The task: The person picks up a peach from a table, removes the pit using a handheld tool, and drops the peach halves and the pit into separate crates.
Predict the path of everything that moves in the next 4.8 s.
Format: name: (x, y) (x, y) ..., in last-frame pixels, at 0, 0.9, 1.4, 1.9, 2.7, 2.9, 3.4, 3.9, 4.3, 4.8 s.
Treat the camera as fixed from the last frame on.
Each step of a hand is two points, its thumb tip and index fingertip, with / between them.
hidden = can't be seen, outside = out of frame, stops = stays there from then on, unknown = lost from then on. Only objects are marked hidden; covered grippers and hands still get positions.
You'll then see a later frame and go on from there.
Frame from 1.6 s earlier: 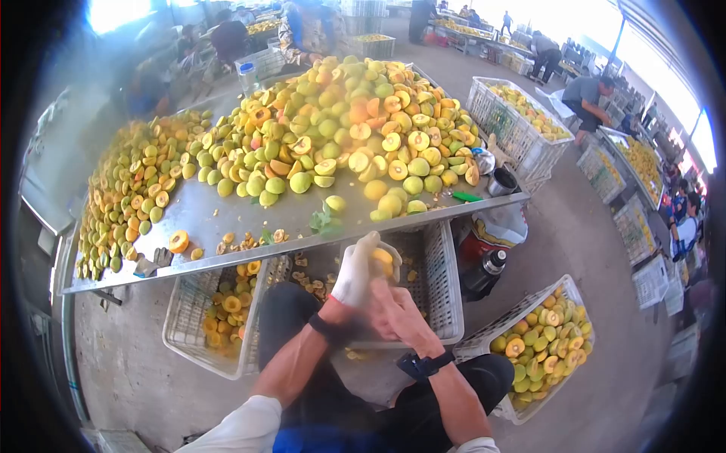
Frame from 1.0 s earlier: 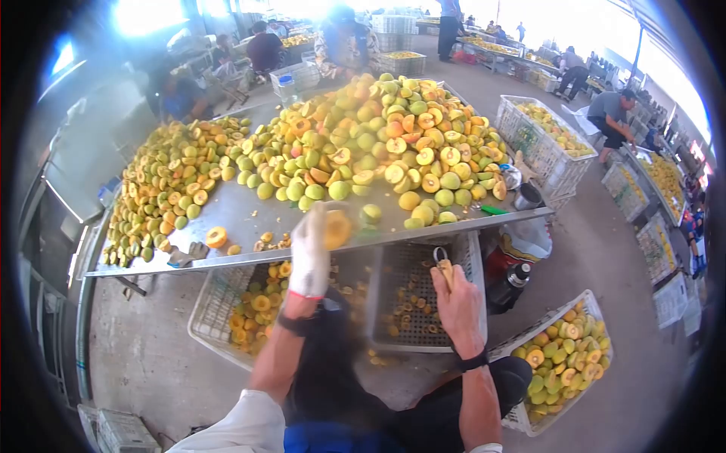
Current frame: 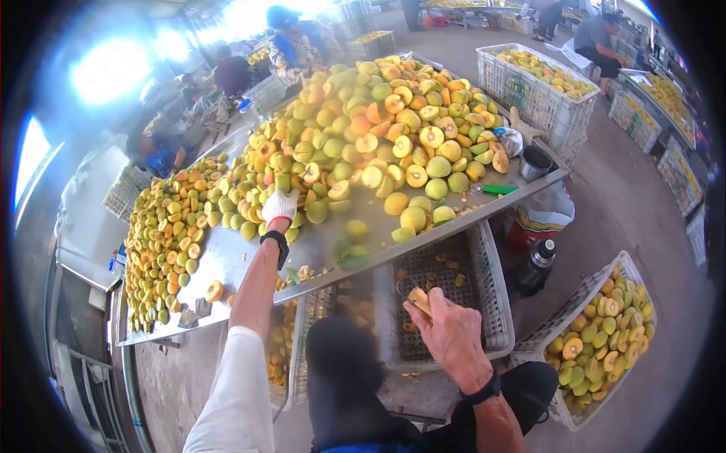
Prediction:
wooden-handled pitting tool: (419, 299) (399, 313) (414, 302) (408, 303) (407, 325) (405, 323) (408, 331) (398, 327) (431, 300) (398, 321)
yellow peach half: hidden (312, 231) (384, 284) (389, 286) (402, 303) (405, 302) (407, 313) (399, 297) (308, 295) hidden
left hand: (297, 192)/(287, 195) (315, 241)/(312, 227) (391, 307)/(398, 261) (353, 266)/(393, 262) (375, 283)/(411, 283) (380, 279)/(415, 283) (391, 286)/(421, 296) (366, 263)/(413, 277) (267, 270)/(312, 262) (300, 245)/(298, 240)
right hand: (409, 307)/(433, 310) (392, 326)/(409, 323) (408, 321)/(419, 316) (402, 314)/(411, 310) (397, 336)/(404, 343) (400, 336)/(407, 345) (400, 334)/(410, 351) (393, 329)/(404, 362) (425, 310)/(426, 344) (392, 331)/(400, 341)

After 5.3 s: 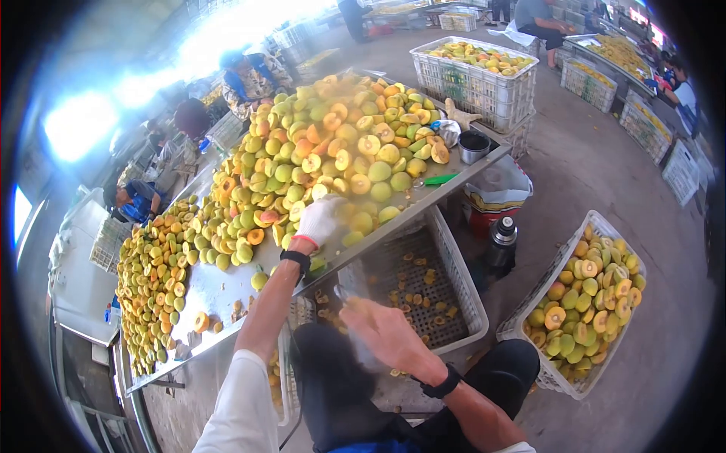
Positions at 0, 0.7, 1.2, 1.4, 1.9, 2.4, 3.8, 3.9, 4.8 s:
wooden-handled pitting tool: (351, 302) (357, 287) (363, 296) (363, 297) (352, 310) (362, 322) (365, 304) (374, 312) (418, 348)
orange peach half: hidden (318, 240) (338, 286) (339, 286) (336, 293) (350, 304) hidden hidden hidden
left hand: (339, 215)/(341, 207) (295, 233)/(318, 227) (315, 274)/(348, 258) (320, 268)/(348, 261) (313, 263)/(351, 280) (341, 285)/(363, 301) (225, 331)/(220, 324) (243, 307)/(242, 300) (347, 186)/(344, 176)
right hand: (348, 311)/(362, 321) (348, 302)/(367, 301) (354, 305)/(370, 300) (357, 306)/(370, 304) (342, 320)/(354, 320) (351, 331)/(361, 331) (363, 316)/(383, 316) (368, 320)/(388, 319) (420, 353)/(426, 351)

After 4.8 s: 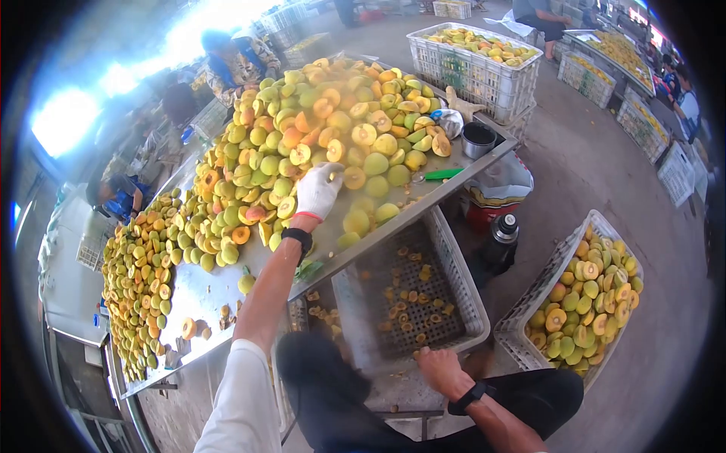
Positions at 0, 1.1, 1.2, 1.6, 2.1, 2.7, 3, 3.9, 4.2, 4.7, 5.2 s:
wooden-handled pitting tool: (419, 354) (358, 324) (356, 324) (355, 314) (361, 327) (363, 317) (366, 327) stops
yellow peach half: (334, 176) (334, 307) (330, 313) (331, 302) (338, 319) (340, 308) (345, 316) (342, 320) (344, 323) (350, 316) (345, 317)
left hand: (341, 180)/(338, 169) (311, 289)/(347, 280) (298, 291)/(343, 286) (292, 286)/(341, 284) (294, 297)/(353, 295) (292, 287)/(349, 284) (312, 298)/(349, 291) (324, 307)/(353, 304) (320, 310)/(357, 307) (323, 298)/(358, 297) (323, 305)/(353, 302)
right hand: (421, 360)/(427, 357) (354, 336)/(368, 328) (348, 334)/(363, 327) (344, 324)/(357, 321) (356, 336)/(371, 330) (357, 325)/(373, 321) (360, 337)/(372, 329) (351, 340)/(369, 333) (358, 340)/(375, 333) (356, 337)/(375, 333) (354, 337)/(357, 328)

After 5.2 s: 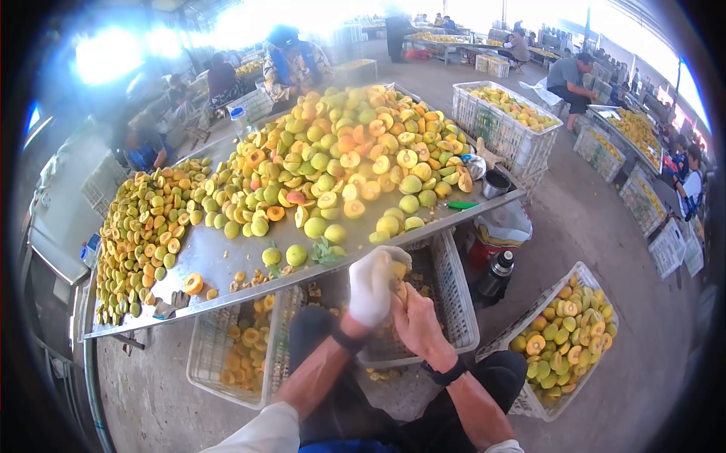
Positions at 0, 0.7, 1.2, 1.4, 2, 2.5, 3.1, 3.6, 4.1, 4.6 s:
wooden-handled pitting tool: (400, 291) (393, 293) (396, 299) (390, 295) (410, 300) (425, 331) (457, 284) (409, 280) (393, 287) (395, 304)
yellow peach half: (397, 271) (390, 276) (396, 283) (395, 279) (262, 278) hidden hidden hidden hidden hidden
yellow peach half: hidden hidden hidden hidden hidden hidden (338, 220) (389, 269) (387, 272) (393, 290)
left hand: (386, 256)/(404, 262) (379, 257)/(401, 268) (393, 253)/(409, 281) (388, 249)/(408, 272) (245, 255)/(272, 259) (301, 238)/(299, 233) (334, 215)/(343, 210) (374, 244)/(398, 246) (364, 247)/(392, 258) (384, 260)/(406, 278)
right hand: (393, 295)/(393, 291) (388, 301)/(388, 295) (393, 303)/(397, 328) (388, 301)/(388, 315) (402, 308)/(416, 310) (421, 339)/(430, 335) (455, 294)/(461, 293) (402, 288)/(411, 289) (386, 292)/(388, 287) (389, 307)/(395, 328)

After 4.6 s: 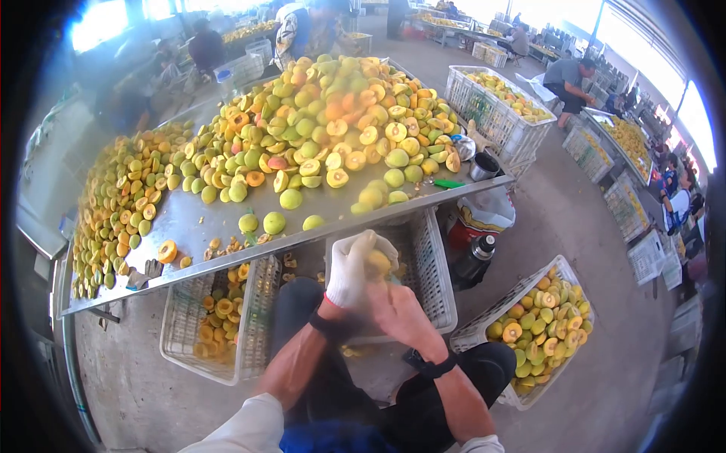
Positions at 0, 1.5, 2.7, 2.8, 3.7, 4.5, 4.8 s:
wooden-handled pitting tool: (378, 280) (423, 287) (413, 312) (412, 303) (413, 249) (409, 225) (427, 232)
yellow peach half: (378, 264) (386, 258) (290, 368) (293, 370) hidden hidden hidden
left hand: (370, 231)/(392, 252) (384, 258)/(387, 247) (289, 369)/(285, 361) (288, 368)/(286, 364) (250, 223)/(255, 211) (348, 186)/(342, 172) (352, 191)/(347, 173)
right hand: (372, 283)/(376, 305) (418, 297)/(430, 300) (411, 320)/(419, 310) (408, 310)/(415, 303) (411, 259)/(417, 247) (409, 237)/(418, 230) (422, 242)/(430, 233)

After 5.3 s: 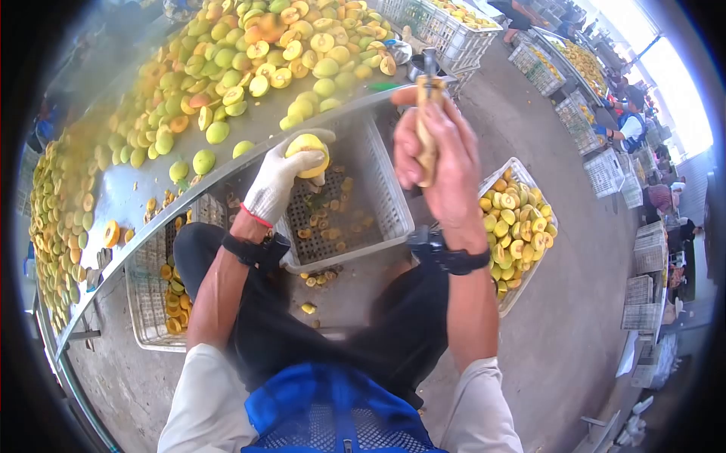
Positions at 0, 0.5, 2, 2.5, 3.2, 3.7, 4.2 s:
wooden-handled pitting tool: (428, 113) (346, 129) (492, 213) (433, 127) (530, 179) (439, 127) (333, 187)
yellow peach half: (307, 155) (310, 159) (341, 272) (409, 279) (362, 228) (327, 189) (297, 167)
left hand: (319, 154)/(327, 143) (297, 131)/(316, 138) (368, 264)/(371, 263) (425, 269)/(426, 257) (461, 288)/(468, 280) (331, 159)/(354, 172) (278, 142)/(305, 140)
right hand: (433, 103)/(396, 102) (347, 126)/(330, 136) (528, 171)/(490, 148) (430, 136)/(408, 134) (541, 184)/(521, 163) (428, 143)/(417, 136) (328, 193)/(335, 195)

